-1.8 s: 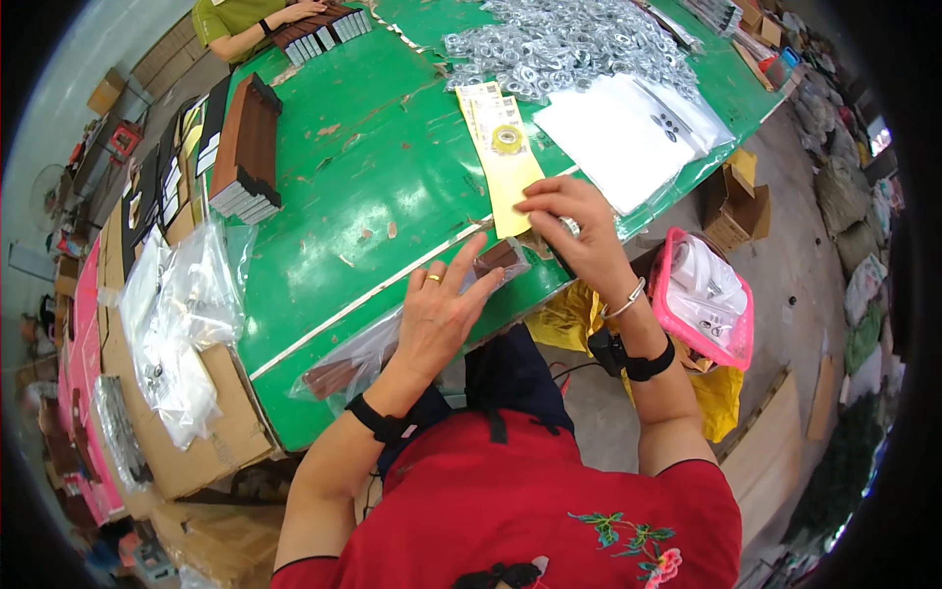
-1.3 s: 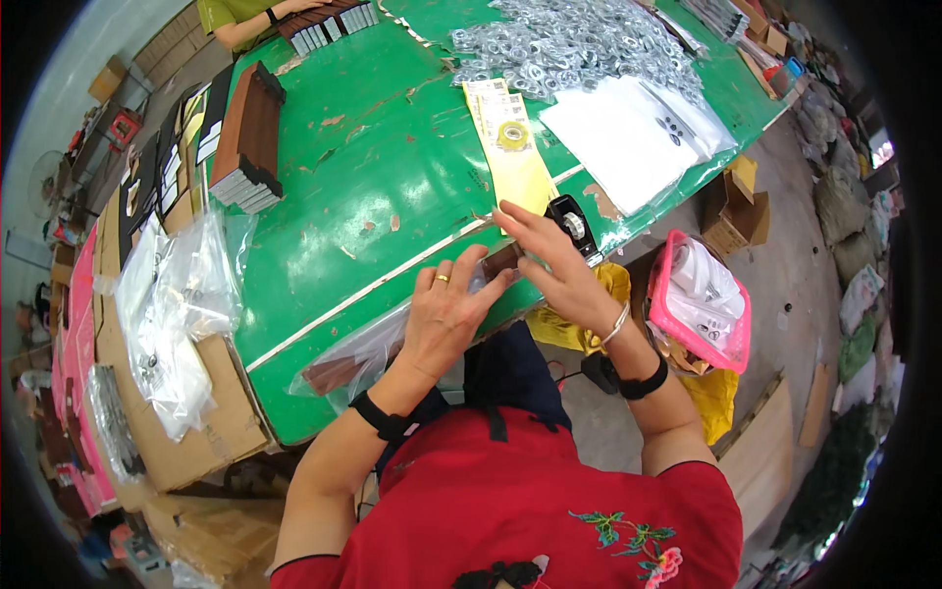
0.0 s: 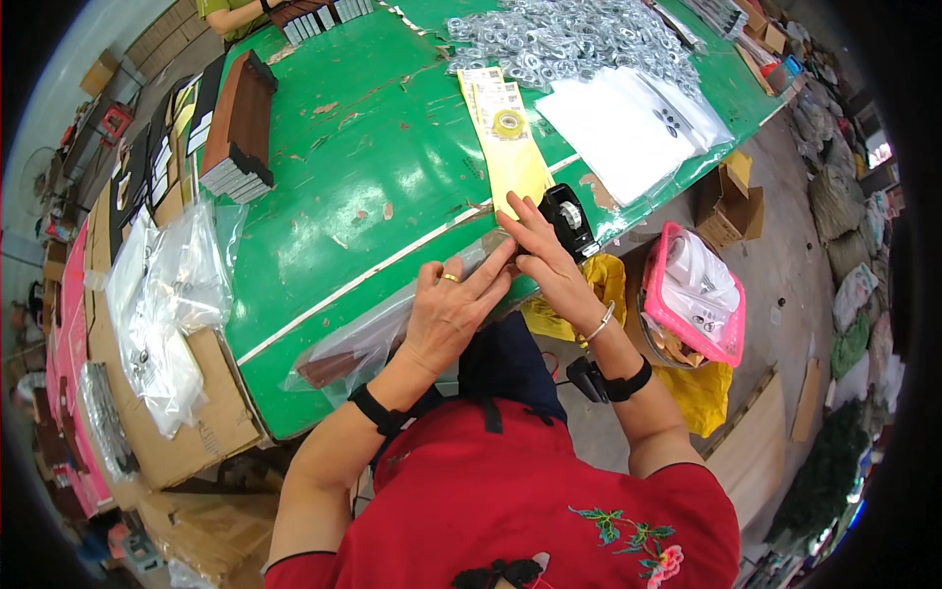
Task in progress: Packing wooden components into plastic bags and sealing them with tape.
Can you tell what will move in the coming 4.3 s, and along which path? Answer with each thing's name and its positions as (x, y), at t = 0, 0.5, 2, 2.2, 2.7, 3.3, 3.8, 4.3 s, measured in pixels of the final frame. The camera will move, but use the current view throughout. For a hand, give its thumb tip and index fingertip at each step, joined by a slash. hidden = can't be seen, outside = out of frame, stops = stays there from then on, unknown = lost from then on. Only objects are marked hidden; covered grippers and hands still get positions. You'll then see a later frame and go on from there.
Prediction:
right hand: (523, 262)/(497, 215) (528, 249)/(493, 211) (523, 236)/(528, 236) (523, 231)/(526, 228) (555, 214)/(555, 204) (518, 239)/(513, 222) (538, 211)/(542, 203) (515, 180)/(522, 173)

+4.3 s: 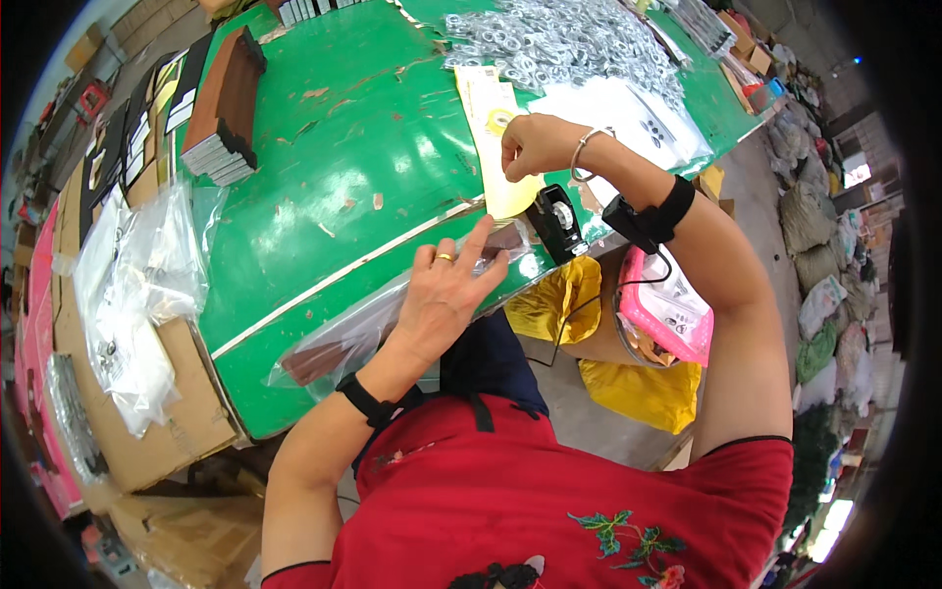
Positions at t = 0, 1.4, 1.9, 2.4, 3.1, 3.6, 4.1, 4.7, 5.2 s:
brown wooden slats in clear plastic bag: (402, 300) (406, 301) (404, 300) (405, 299) (393, 287) (399, 275) (390, 260) (394, 268) (386, 286)
left hand: (471, 278)/(499, 256) (491, 269)/(509, 252) (484, 267)/(505, 249) (481, 266)/(503, 247) (468, 262)/(491, 238) (459, 262)/(476, 230) (448, 246)/(448, 210) (451, 260)/(444, 220) (462, 276)/(453, 225)
right hand: (510, 178)/(515, 172) (499, 189)/(501, 193) (510, 205)/(506, 205) (528, 240)/(525, 215) (523, 253)/(521, 251) (496, 253)/(493, 255) (474, 240)/(488, 251) (489, 256)/(496, 196) (493, 273)/(471, 226)

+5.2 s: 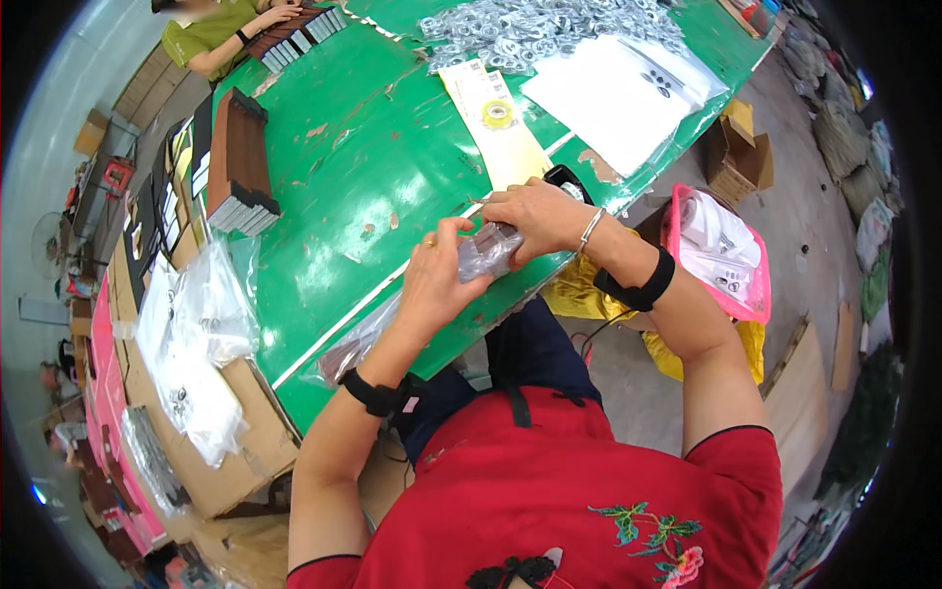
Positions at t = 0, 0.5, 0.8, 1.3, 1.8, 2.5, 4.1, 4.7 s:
brown wooden slats in clear plastic bag: (415, 299) (419, 300) (418, 301) (418, 303) (416, 304) (424, 305) (351, 281) (466, 201)
left hand: (486, 276)/(466, 229) (435, 270)/(402, 220) (442, 382)/(390, 324) (378, 401)/(366, 396) (320, 352)/(328, 349) (320, 339)/(330, 334) (358, 379)/(392, 350) (456, 317)/(460, 285)
right hand: (519, 266)/(488, 224) (511, 263)/(485, 232) (514, 260)/(489, 229) (520, 255)/(496, 224) (525, 260)/(498, 227) (480, 303)/(425, 242) (468, 300)/(457, 271) (582, 229)/(602, 203)

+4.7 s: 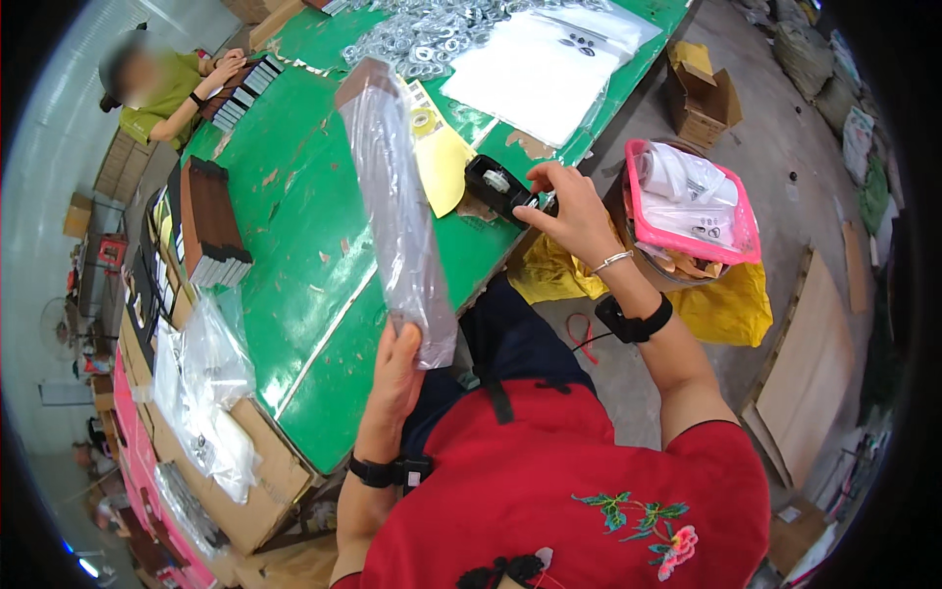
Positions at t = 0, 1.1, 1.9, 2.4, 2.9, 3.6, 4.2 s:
brown wooden slats in clear plastic bag: (397, 214) (488, 190) (516, 195) (506, 204) (477, 208) (417, 228) (377, 246)
strip of clear tape: (539, 202) (527, 215) (545, 267) (450, 307) (437, 308) hidden hidden
left hand: (407, 325)/(414, 294) (473, 303)/(459, 264) (497, 306)/(476, 263) (473, 321)/(413, 269) (463, 329)/(423, 282) (414, 344)/(389, 298) (370, 355)/(369, 311)
right hand: (522, 211)/(538, 179) (534, 221)/(537, 217) (551, 265)/(551, 262) (462, 323)/(461, 304) (441, 323)/(451, 294) (441, 336)/(429, 283) (412, 343)/(434, 323)

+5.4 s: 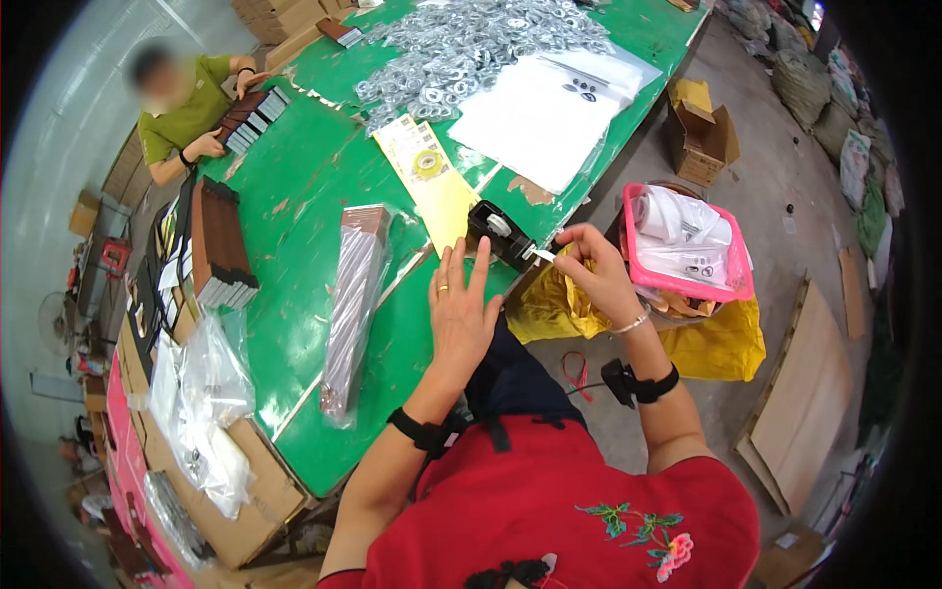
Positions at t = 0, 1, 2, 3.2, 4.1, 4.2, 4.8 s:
brown wooden slats in clear plastic bag: (353, 309) (350, 309) (352, 313) (352, 330) (360, 327) (350, 332) (319, 348)
strip of clear tape: (543, 255) (504, 300) (379, 286) (366, 302) hidden hidden hidden
left hand: (498, 295)/(485, 240) (383, 312)/(348, 290) (381, 305)/(358, 282) (333, 320)/(349, 306) (374, 308)/(340, 293) (377, 318)/(327, 291) (340, 359)/(326, 318)
right hand: (551, 256)/(557, 240) (509, 301)/(515, 302) (379, 282)/(392, 280) (367, 300)/(374, 282) (378, 311)/(383, 289) (377, 315)/(375, 294) (372, 321)/(366, 253)

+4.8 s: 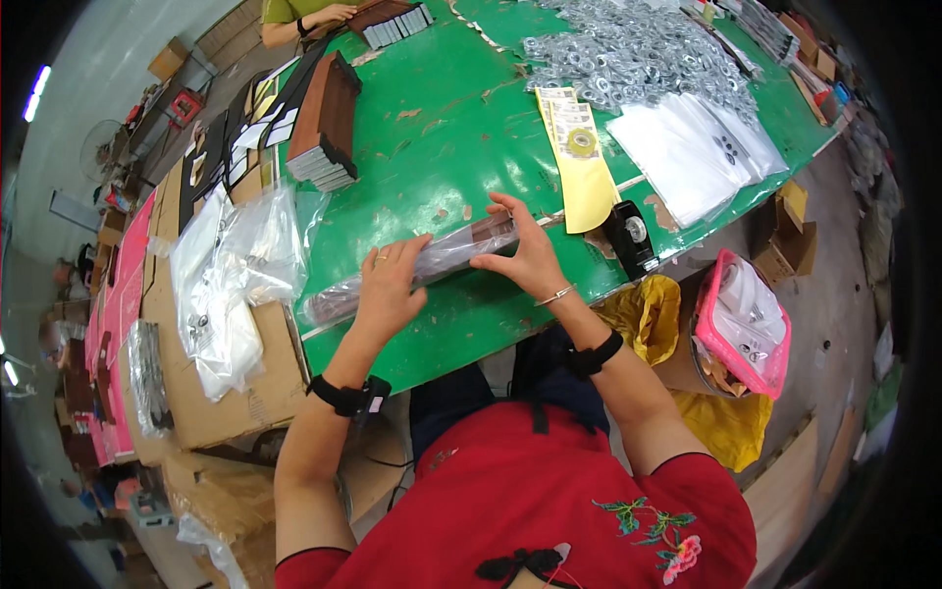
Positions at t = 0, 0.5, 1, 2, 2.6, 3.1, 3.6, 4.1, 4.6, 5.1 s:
brown wooden slats in clear plastic bag: (419, 265) (410, 268) (406, 262) (359, 318) (265, 303) (140, 333) (167, 374) (168, 374) (154, 388) (154, 388)
left hand: (420, 285)/(428, 239) (464, 246)/(446, 240) (441, 234)/(433, 226) (325, 368)/(279, 332) (239, 338)/(174, 321) (162, 308)/(154, 308) (189, 387)/(160, 379) (187, 412)/(173, 407) (209, 348)/(193, 350) (217, 544)/(200, 534)
right hand: (475, 262)/(496, 196) (494, 232)/(497, 212) (509, 217)/(505, 204) (465, 258)/(457, 246) (392, 234)/(380, 237) (291, 319)/(287, 338) (371, 325)/(374, 326) (367, 326)/(370, 323) (345, 364)/(341, 360) (379, 401)/(368, 397)

